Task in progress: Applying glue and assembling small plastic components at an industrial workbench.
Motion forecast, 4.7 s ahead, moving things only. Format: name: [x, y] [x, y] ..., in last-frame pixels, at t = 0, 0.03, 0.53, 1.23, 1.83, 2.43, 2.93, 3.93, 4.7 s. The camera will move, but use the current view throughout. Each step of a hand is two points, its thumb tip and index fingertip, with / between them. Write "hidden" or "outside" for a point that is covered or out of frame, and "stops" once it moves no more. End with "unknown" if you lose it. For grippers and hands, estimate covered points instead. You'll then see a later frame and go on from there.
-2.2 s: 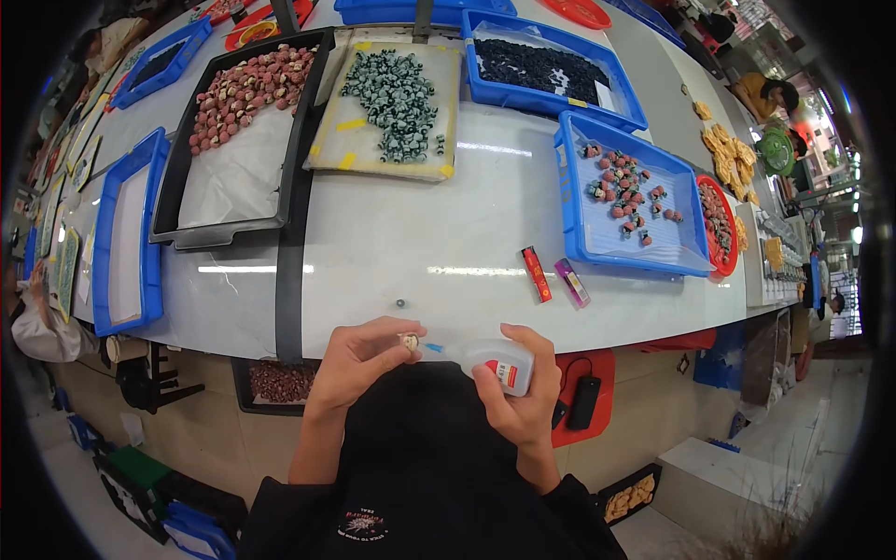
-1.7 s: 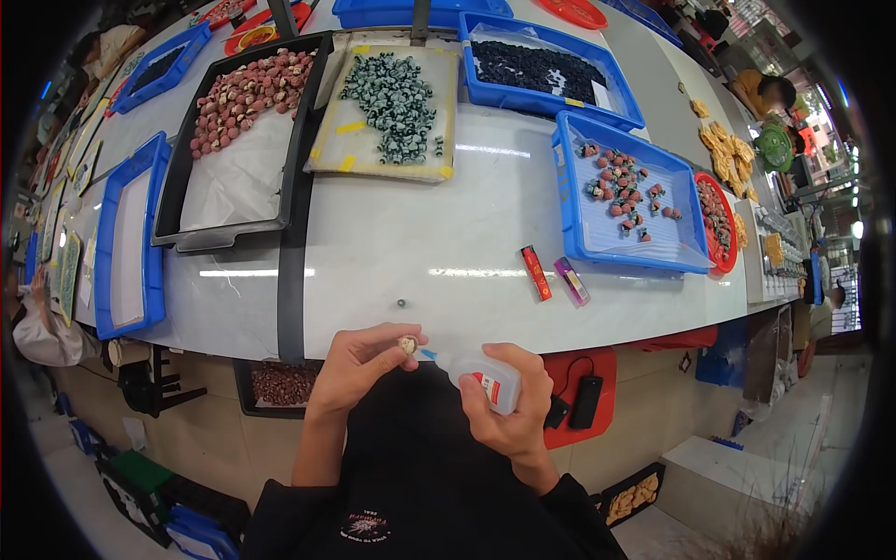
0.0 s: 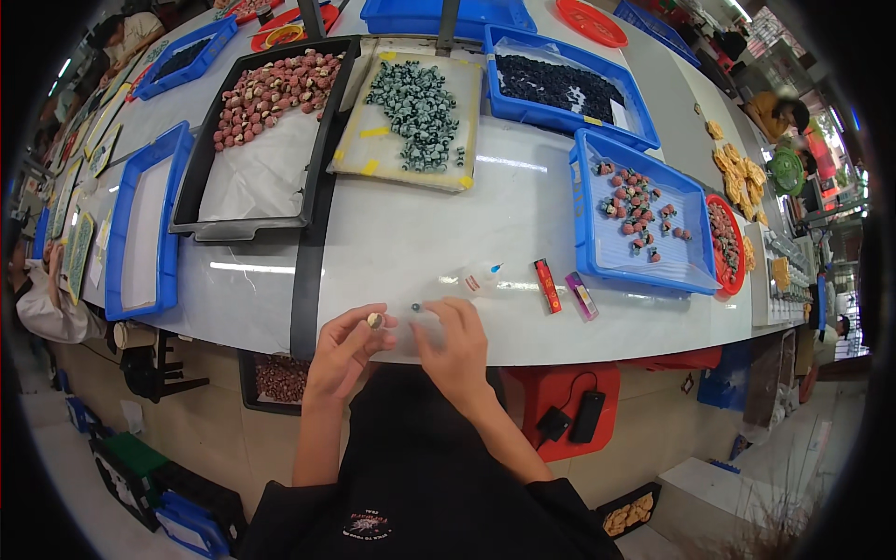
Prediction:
white glue bottle with blue nozzle: [476, 279] [476, 279] [476, 279] [476, 279] [476, 279] [476, 279] [476, 279] [523, 299] [524, 301]
pink and cream figurine head: [375, 321] [374, 320] [395, 340] [412, 381] [446, 375] [471, 381] hidden hidden hidden
small teal figurine body: [416, 307] [416, 307] [419, 337] [421, 387] [452, 390] [477, 395] hidden hidden hidden
left hand: [367, 324]/[382, 309] [366, 323]/[381, 307] [387, 346]/[399, 329] [409, 393]/[417, 369] [438, 378]/[445, 344] [462, 387]/[460, 366] [328, 264]/[332, 247] [300, 113]/[303, 105] [393, 174]/[397, 166]
right hand: [435, 321]/[450, 303] [421, 322]/[429, 301] [431, 339]/[429, 327] [429, 389]/[424, 382] [438, 400]/[454, 358] [463, 409]/[458, 368] [600, 283]/[621, 264] [506, 303]/[516, 303] [512, 307]/[525, 289]

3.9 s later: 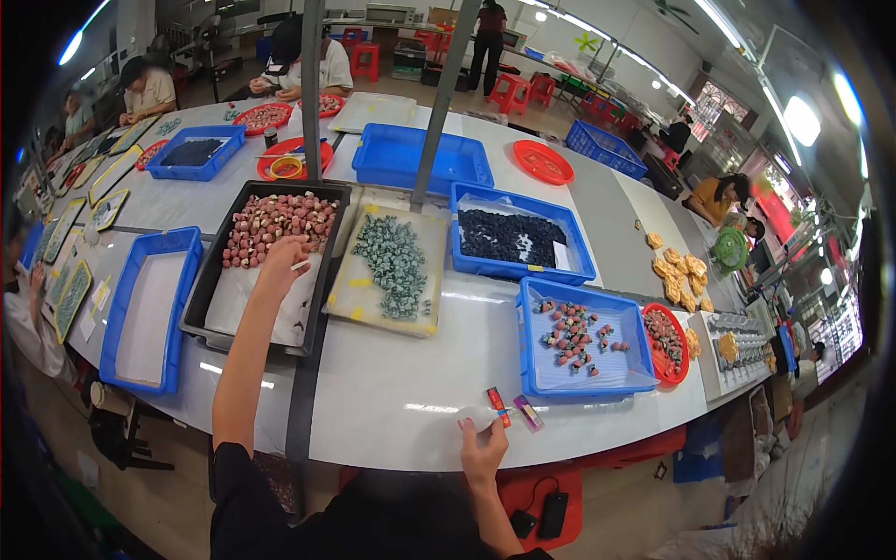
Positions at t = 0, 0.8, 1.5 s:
left hand: [303, 252]/[305, 245] [374, 315]/[378, 308] [422, 394]/[418, 389]

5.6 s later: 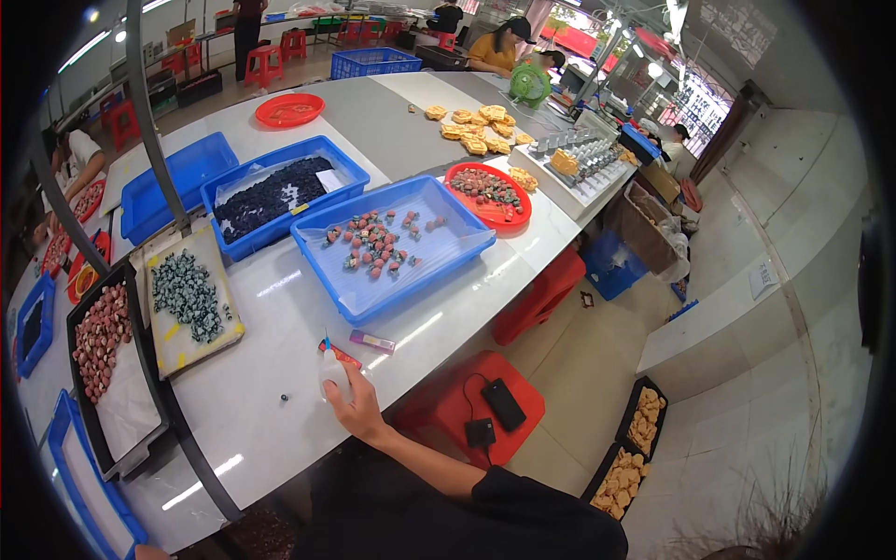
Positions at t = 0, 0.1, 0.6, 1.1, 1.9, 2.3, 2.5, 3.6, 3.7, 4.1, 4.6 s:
white glue bottle with blue nozzle: [333, 375] [334, 372] [338, 375] [340, 373] [347, 427] [344, 446] [342, 447] [337, 441] [335, 434] [320, 432] [317, 436]
pink and cream figurine head: hidden hidden hidden hidden [283, 452] [287, 451] [284, 447] [296, 447] stops
right hand: [328, 385]/[331, 361] [330, 384]/[333, 360] [336, 383]/[337, 362] [340, 383]/[339, 366] [364, 440]/[359, 412] [364, 461]/[355, 432] [361, 462]/[352, 432] [348, 450]/[345, 422] [343, 442]/[344, 414] [325, 440]/[324, 416] [323, 444]/[322, 421]

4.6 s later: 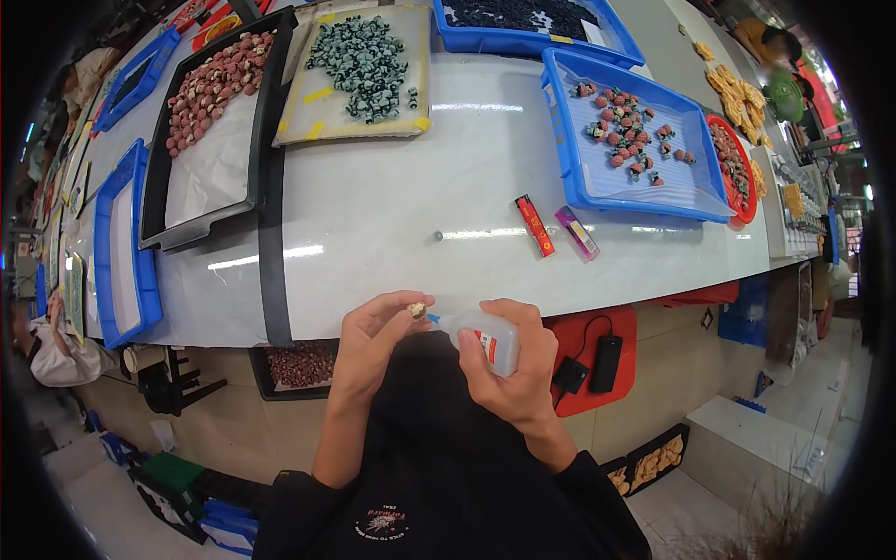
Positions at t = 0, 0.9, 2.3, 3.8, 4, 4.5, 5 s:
white glue bottle with blue nozzle: [483, 339] [468, 196] stops
pink and cream figurine head: [417, 309] [348, 306] [410, 325] [427, 339] [431, 344] stops
small teal figurine body: [438, 235] [438, 235] [457, 316] [446, 344] [441, 351] [447, 357] [435, 367]
left hand: [408, 312]/[421, 298] [338, 313]/[349, 295] [400, 330]/[413, 315] [422, 349]/[431, 327] [424, 354]/[432, 329] [431, 368]/[437, 345] [419, 353]/[447, 332]
right hand: [464, 334]/[487, 307] [471, 208]/[498, 190] [460, 325]/[460, 309] [459, 344]/[460, 332] [450, 353]/[454, 341] [446, 361]/[456, 351] [433, 381]/[456, 331]

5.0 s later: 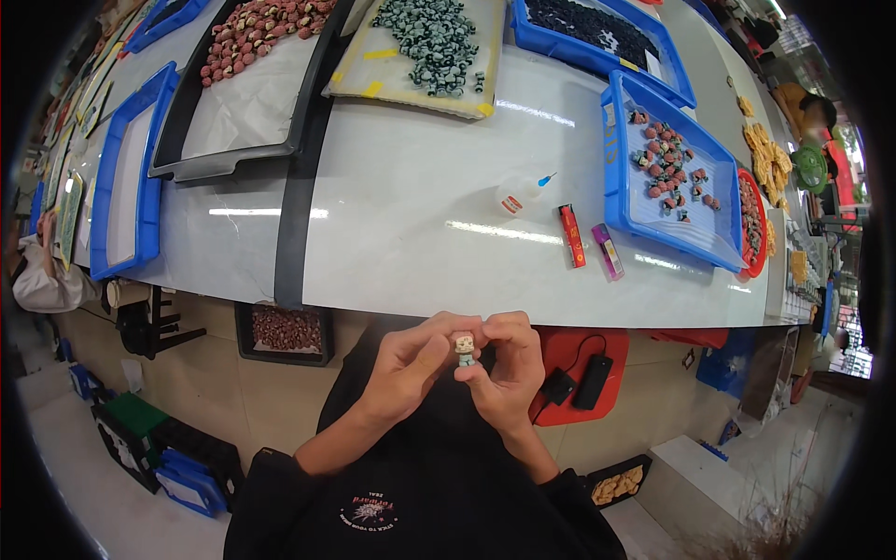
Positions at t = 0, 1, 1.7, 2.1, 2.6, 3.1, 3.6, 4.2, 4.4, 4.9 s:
white glue bottle with blue nozzle: [518, 196] [518, 196] [518, 196] [518, 196] [519, 200] [566, 291] [570, 324] [556, 343] [550, 353] [493, 360]
pink and cream figurine head: [463, 342] [491, 348] [640, 218] hidden hidden hidden hidden hidden hidden hidden
small teal figurine body: [465, 360] [488, 363] [644, 235] hidden hidden hidden hidden hidden hidden hidden
small teal figurine body: hidden hidden hidden hidden hidden hidden [470, 220] [486, 277] stops
left hand: [449, 343]/[477, 325] [489, 346]/[505, 335] [381, 184]/[373, 155] [283, 61]/[271, 52] [254, 26]/[260, 35] [409, 96]/[407, 90] [463, 230]/[467, 214] [497, 350]/[523, 338] [591, 480]/[618, 488] [574, 528]/[592, 531]
right hand: [457, 373]/[487, 326] [476, 362]/[514, 338] [617, 235]/[634, 210] [660, 239]/[679, 226] [503, 208]/[529, 193] [541, 278]/[558, 273] [539, 313]/[560, 302] [526, 338]/[542, 325] [522, 346]/[535, 336] [467, 357]/[481, 336]

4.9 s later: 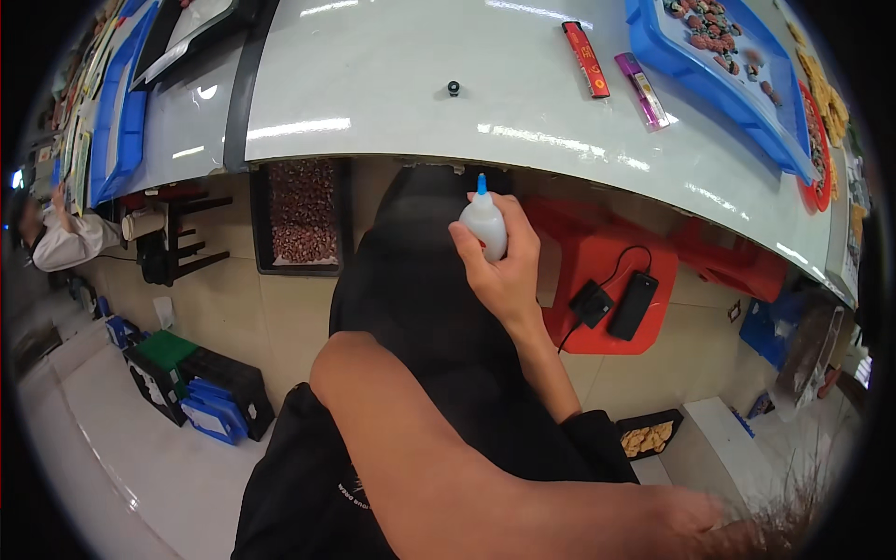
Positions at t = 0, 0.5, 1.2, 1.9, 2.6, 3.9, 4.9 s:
white glue bottle with blue nozzle: [483, 225] [455, 227] [454, 213] [489, 248] [557, 236] [507, 249] [531, 259]
pink and cream figurine head: hidden hidden hidden hidden hidden [417, 173] [414, 201]
left hand: [569, 518]/[596, 529] [520, 540]/[541, 554] [553, 526]/[569, 530] [455, 134]/[450, 101] [402, 139]/[410, 93] [416, 196]/[432, 152] [407, 215]/[426, 178]
right hand: [455, 227]/[475, 199] [430, 234]/[449, 206] [427, 224]/[446, 194] [463, 255]/[486, 223] [524, 240]/[571, 217] [483, 266]/[522, 218] [477, 273]/[549, 211]

